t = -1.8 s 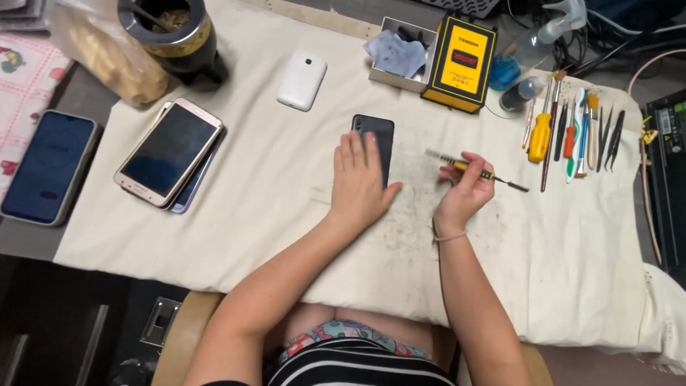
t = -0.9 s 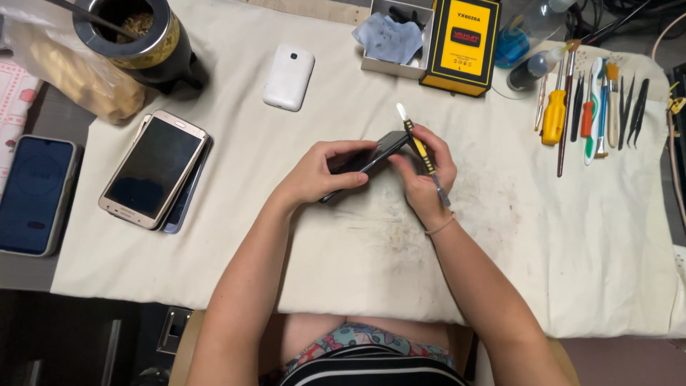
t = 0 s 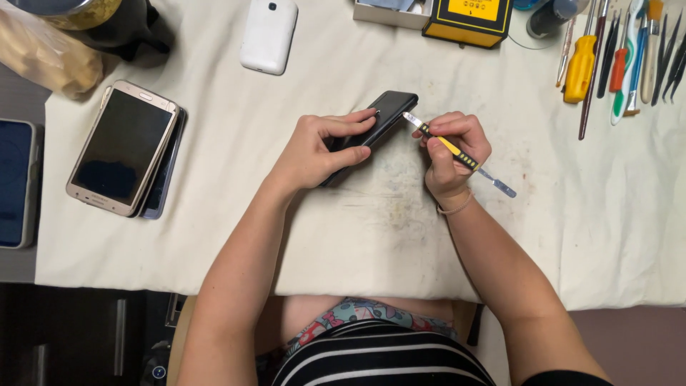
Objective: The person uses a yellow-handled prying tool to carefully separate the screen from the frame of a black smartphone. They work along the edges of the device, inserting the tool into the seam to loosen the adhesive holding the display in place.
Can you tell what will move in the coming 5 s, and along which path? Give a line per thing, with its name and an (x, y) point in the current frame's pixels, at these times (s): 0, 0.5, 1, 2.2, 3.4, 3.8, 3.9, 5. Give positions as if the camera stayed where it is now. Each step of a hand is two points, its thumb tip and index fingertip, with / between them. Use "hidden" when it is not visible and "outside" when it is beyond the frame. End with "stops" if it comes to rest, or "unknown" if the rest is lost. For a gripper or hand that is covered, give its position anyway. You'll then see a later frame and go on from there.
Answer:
black smartphone: (371, 136) (373, 137) (360, 125) (371, 99) (368, 94) (370, 92) (371, 93) (381, 126)
yellow and black prying tool: (456, 151) (435, 166) (447, 163) (426, 154) (418, 145) (419, 144) (417, 145) (433, 143)
left hand: (370, 154)/(376, 119) (373, 155)/(378, 122) (358, 136)/(365, 108) (360, 98)/(319, 51) (373, 110)/(355, 54) (377, 113)/(358, 56) (377, 114)/(359, 56) (379, 133)/(356, 126)
right hand: (431, 134)/(435, 137) (407, 149)/(411, 151) (437, 147)/(433, 132) (392, 135)/(406, 129) (382, 147)/(404, 123) (382, 148)/(403, 122) (379, 148)/(401, 123) (397, 130)/(397, 120)

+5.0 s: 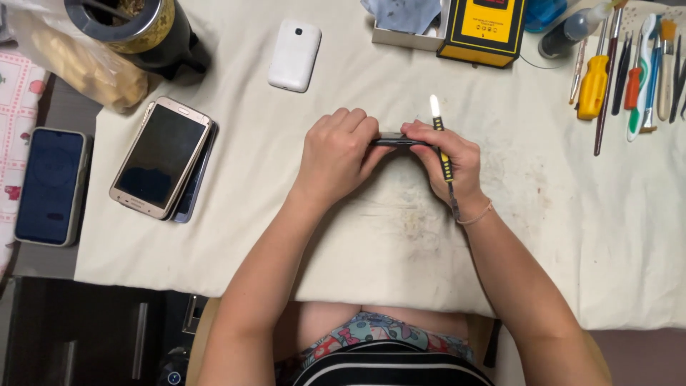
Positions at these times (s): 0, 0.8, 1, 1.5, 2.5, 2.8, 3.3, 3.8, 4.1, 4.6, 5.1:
black smartphone: (394, 140) (324, 138) (320, 140) (323, 138) (376, 138) (384, 146) (386, 142) (391, 143) (397, 134) (374, 153) (372, 168)
yellow and black prying tool: (444, 157) (382, 151) (345, 189) (339, 205) (440, 156) (435, 148) (427, 152) (436, 139) (440, 144) (430, 193) (434, 168)
left hand: (392, 147)/(371, 141) (295, 83)/(345, 103) (303, 82)/(346, 113) (316, 84)/(350, 111) (356, 129)/(355, 108) (353, 129)/(387, 159) (355, 119)/(388, 146) (388, 145)/(391, 104) (385, 159)/(390, 94) (402, 207)/(357, 102) (378, 169)/(365, 127)
right hand: (409, 145)/(409, 135) (376, 155)/(363, 124) (343, 193)/(335, 160) (339, 202)/(342, 217) (401, 137)/(405, 129) (420, 108)/(421, 135) (415, 108)/(414, 134) (426, 110)/(421, 100) (413, 121)/(422, 89) (398, 182)/(399, 136) (411, 158)/(382, 142)

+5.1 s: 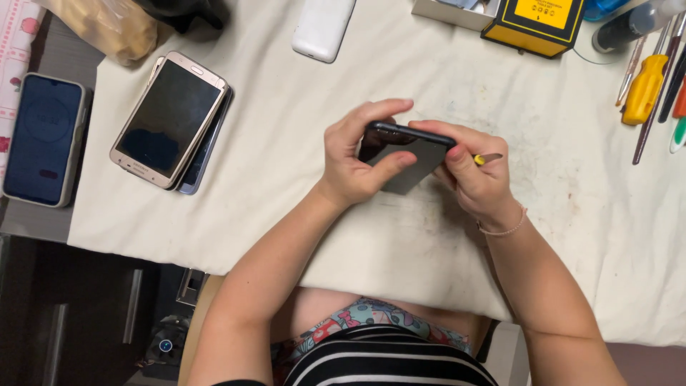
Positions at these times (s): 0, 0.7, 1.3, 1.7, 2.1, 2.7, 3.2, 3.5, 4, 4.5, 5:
black smartphone: (405, 153) (388, 140) (401, 151) (397, 170) (402, 174) (383, 137) (402, 133) (405, 138) (391, 134) stops
yellow and black prying tool: (475, 161) (465, 150) (448, 158) (476, 162) (476, 162) (460, 116) (463, 117) (463, 117) (465, 113) (565, 143) (503, 170)
left hand: (413, 155)/(403, 107) (365, 168)/(419, 102) (370, 171)/(429, 115) (355, 108)/(436, 121) (364, 114)/(444, 127) (338, 88)/(384, 48) (407, 123)/(376, 37) (406, 131)/(378, 41) (404, 130)/(389, 41) (424, 157)/(388, 76) (426, 147)/(380, 75)
right hand: (453, 147)/(417, 126) (467, 153)/(472, 138) (450, 152)/(433, 132) (412, 165)/(452, 109) (421, 162)/(463, 112) (431, 116)/(446, 87) (404, 145)/(400, 93) (411, 138)/(401, 93) (459, 118)/(479, 116) (517, 134)/(557, 137) (458, 149)/(491, 157)

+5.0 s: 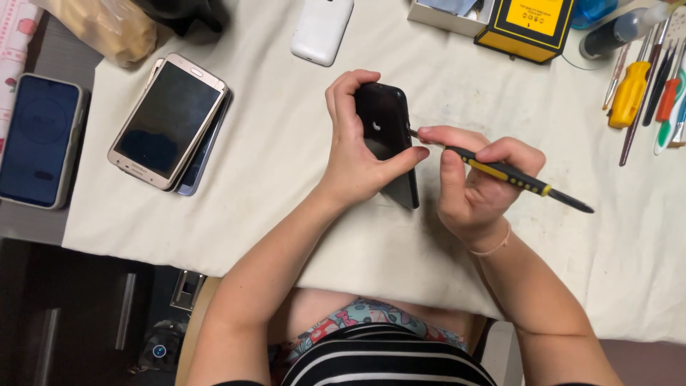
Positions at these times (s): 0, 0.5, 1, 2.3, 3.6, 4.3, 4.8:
black smartphone: (389, 142) (390, 140) (391, 141) (390, 151) (403, 157) (385, 155) (362, 101)
yellow and black prying tool: (496, 172) (471, 197) (464, 203) (441, 158) (469, 194) (458, 157) (467, 121)
left hand: (422, 150)/(377, 80) (420, 142)/(383, 72) (416, 142)/(381, 73) (391, 190)/(421, 102) (380, 174)/(425, 125) (361, 138)/(414, 100) (336, 67)/(333, 49)
right hand: (453, 151)/(484, 159) (438, 161)/(466, 184) (437, 163)/(459, 190) (449, 165)/(431, 133) (470, 204)/(427, 165) (476, 151)/(452, 124) (486, 109)/(464, 78)

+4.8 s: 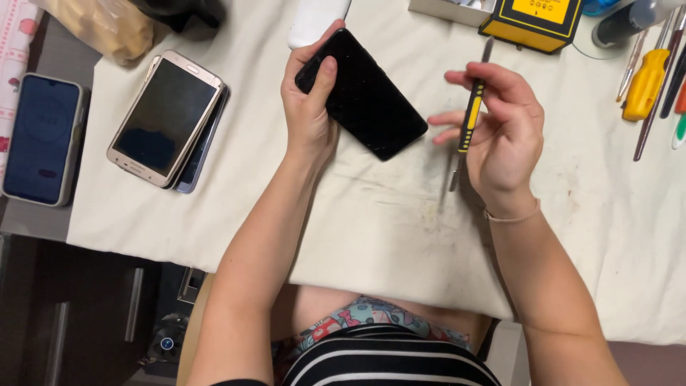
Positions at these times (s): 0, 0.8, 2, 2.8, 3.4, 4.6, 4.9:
black smartphone: (361, 94) (438, 107) (444, 91) (448, 108) (451, 112) stops
yellow and black prying tool: (472, 115) (496, 142) (434, 161) (437, 171) (433, 181) (438, 180) (459, 166)
left hand: (333, 59)/(331, 41) (390, 136)/(404, 69) (404, 121)/(421, 91) (411, 137)/(430, 104) (399, 135)/(436, 108) (401, 141)/(431, 113) (408, 137)/(431, 112)
right hand: (491, 102)/(469, 69) (487, 99)/(487, 107) (408, 128)/(417, 135) (405, 139)/(416, 136) (400, 152)/(409, 153) (398, 148)/(402, 149) (411, 142)/(416, 142)

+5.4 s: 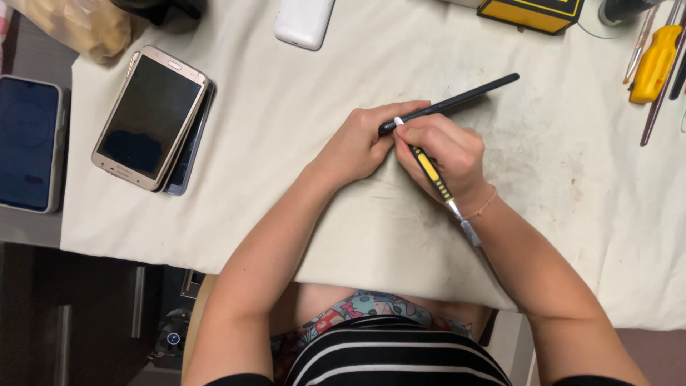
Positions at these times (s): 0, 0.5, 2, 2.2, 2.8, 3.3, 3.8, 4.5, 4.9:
black smartphone: (449, 103) (429, 78) (412, 59) (406, 57) (417, 86) (412, 105) (437, 86) (371, 74) (368, 74)
yellow and black prying tool: (431, 174) (495, 141) (427, 131) (467, 101) (504, 127) (499, 143) (512, 144) (444, 151) (423, 165)
left hand: (402, 130)/(428, 104) (392, 110)/(410, 78) (392, 105)/(400, 60) (378, 107)/(386, 70) (392, 98)/(376, 72) (395, 106)/(378, 71) (397, 127)/(397, 89) (358, 107)/(314, 44) (346, 103)/(326, 31)
right hand: (399, 138)/(401, 139) (447, 103)/(459, 113) (415, 122)/(388, 110) (444, 90)/(456, 61) (455, 96)/(470, 88) (452, 110)/(463, 103) (462, 118)/(484, 102) (418, 125)/(435, 142) (397, 141)/(393, 163)

